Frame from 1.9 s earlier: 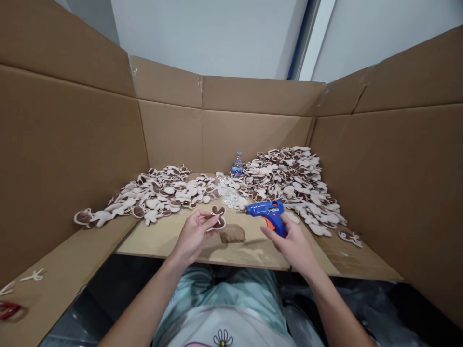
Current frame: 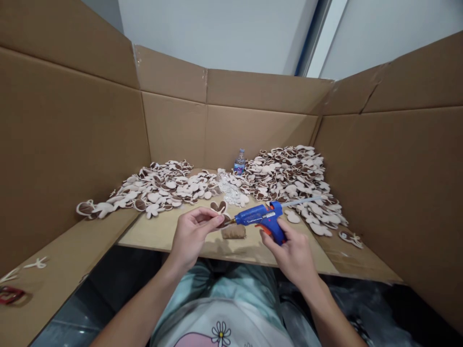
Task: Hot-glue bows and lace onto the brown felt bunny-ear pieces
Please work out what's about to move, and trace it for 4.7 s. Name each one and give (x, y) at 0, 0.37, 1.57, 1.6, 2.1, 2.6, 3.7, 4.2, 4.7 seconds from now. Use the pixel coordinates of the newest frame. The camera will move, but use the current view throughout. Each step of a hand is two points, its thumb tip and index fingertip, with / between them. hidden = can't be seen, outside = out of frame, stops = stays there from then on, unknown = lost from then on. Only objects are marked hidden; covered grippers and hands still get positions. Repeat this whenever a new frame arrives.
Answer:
blue hot glue gun: (263, 217) (264, 215) (265, 232) (265, 233) hidden hidden (248, 233) hidden hidden
brown felt bunny-ear piece: (220, 213) (219, 212) (200, 203) (200, 204) (199, 205) (198, 205) (200, 203) (212, 205) (216, 209)
small white bow: hidden hidden hidden hidden hidden hidden (228, 204) (222, 223) (224, 221)
left hand: (225, 217)/(220, 218) (224, 216)/(220, 217) (204, 201)/(194, 203) (203, 201)/(192, 202) (203, 202)/(190, 200) (202, 201)/(189, 200) (203, 203)/(191, 205) (213, 215)/(220, 211) (223, 223)/(225, 217)
right hand: (264, 231)/(268, 237) (265, 230)/(271, 238) (262, 234)/(272, 242) (263, 234)/(271, 241) (211, 214)/(213, 210) (209, 212)/(210, 208) (228, 208)/(226, 208) (227, 224)/(232, 225) (229, 223)/(238, 225)

